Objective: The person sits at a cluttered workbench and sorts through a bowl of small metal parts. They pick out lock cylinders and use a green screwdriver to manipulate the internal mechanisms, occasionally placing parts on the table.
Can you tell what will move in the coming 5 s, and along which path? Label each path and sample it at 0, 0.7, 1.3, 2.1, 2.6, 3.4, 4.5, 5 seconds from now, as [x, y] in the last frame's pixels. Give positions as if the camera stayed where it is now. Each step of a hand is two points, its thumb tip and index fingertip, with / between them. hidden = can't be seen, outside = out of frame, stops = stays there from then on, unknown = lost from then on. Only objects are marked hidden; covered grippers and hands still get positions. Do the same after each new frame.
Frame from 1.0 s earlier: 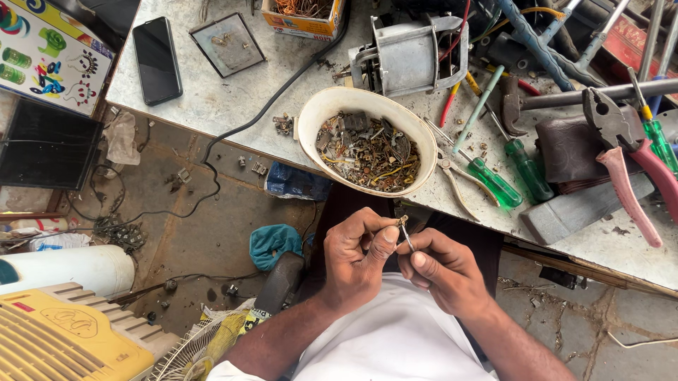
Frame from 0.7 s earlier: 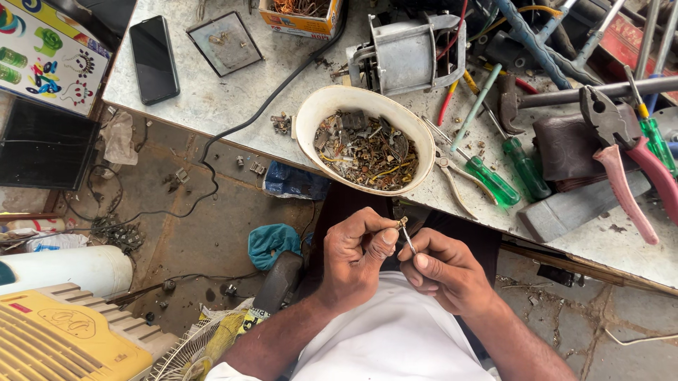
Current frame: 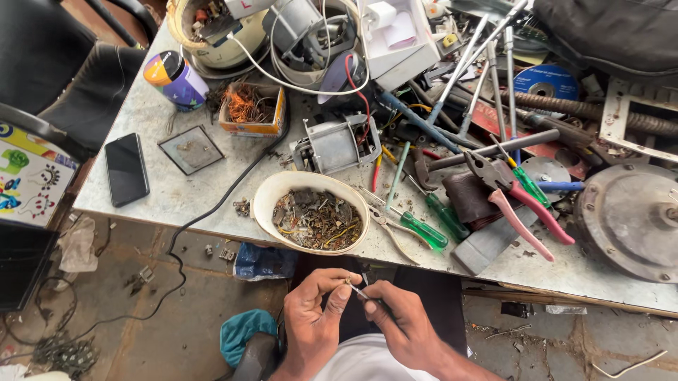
small brass lock part: [347, 282] [360, 294] [355, 304] [362, 302] [362, 305] [359, 298] [356, 289] [355, 291]
small green-handled screwdriver: [368, 298] [375, 306] [372, 317] [375, 317] [376, 318] [375, 301] [400, 296] [392, 299]
left hand: [348, 288]/[349, 289] [360, 298]/[365, 285] [354, 307]/[362, 295] [359, 311]/[362, 299] [363, 316]/[360, 302] [373, 308]/[357, 294] [353, 300]/[352, 288] [351, 300]/[351, 286]
right hand: [368, 305]/[366, 304] [373, 309]/[371, 313] [384, 321]/[389, 342] [380, 318]/[383, 340] [373, 321]/[381, 335] [369, 316]/[365, 319] [370, 299]/[370, 288] [367, 302]/[365, 290]

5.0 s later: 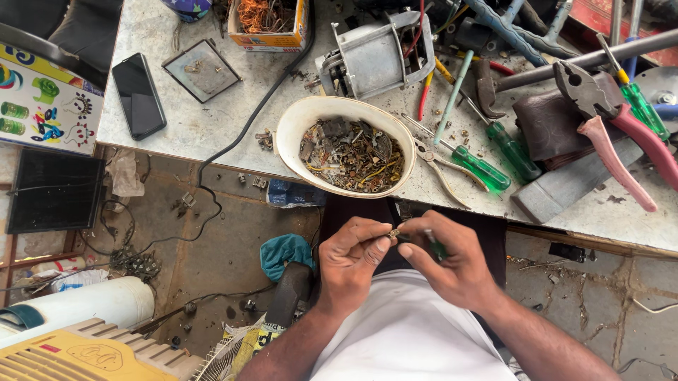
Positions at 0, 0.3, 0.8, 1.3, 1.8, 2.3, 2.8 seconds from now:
small green-handled screwdriver: [435, 246] [413, 242] [415, 244] stops
right hand: [406, 247]/[404, 234] [417, 250]/[408, 231] [432, 260]/[412, 231] [429, 259]/[412, 233] [424, 252]/[407, 230] [422, 254]/[407, 231] [421, 257]/[406, 236]

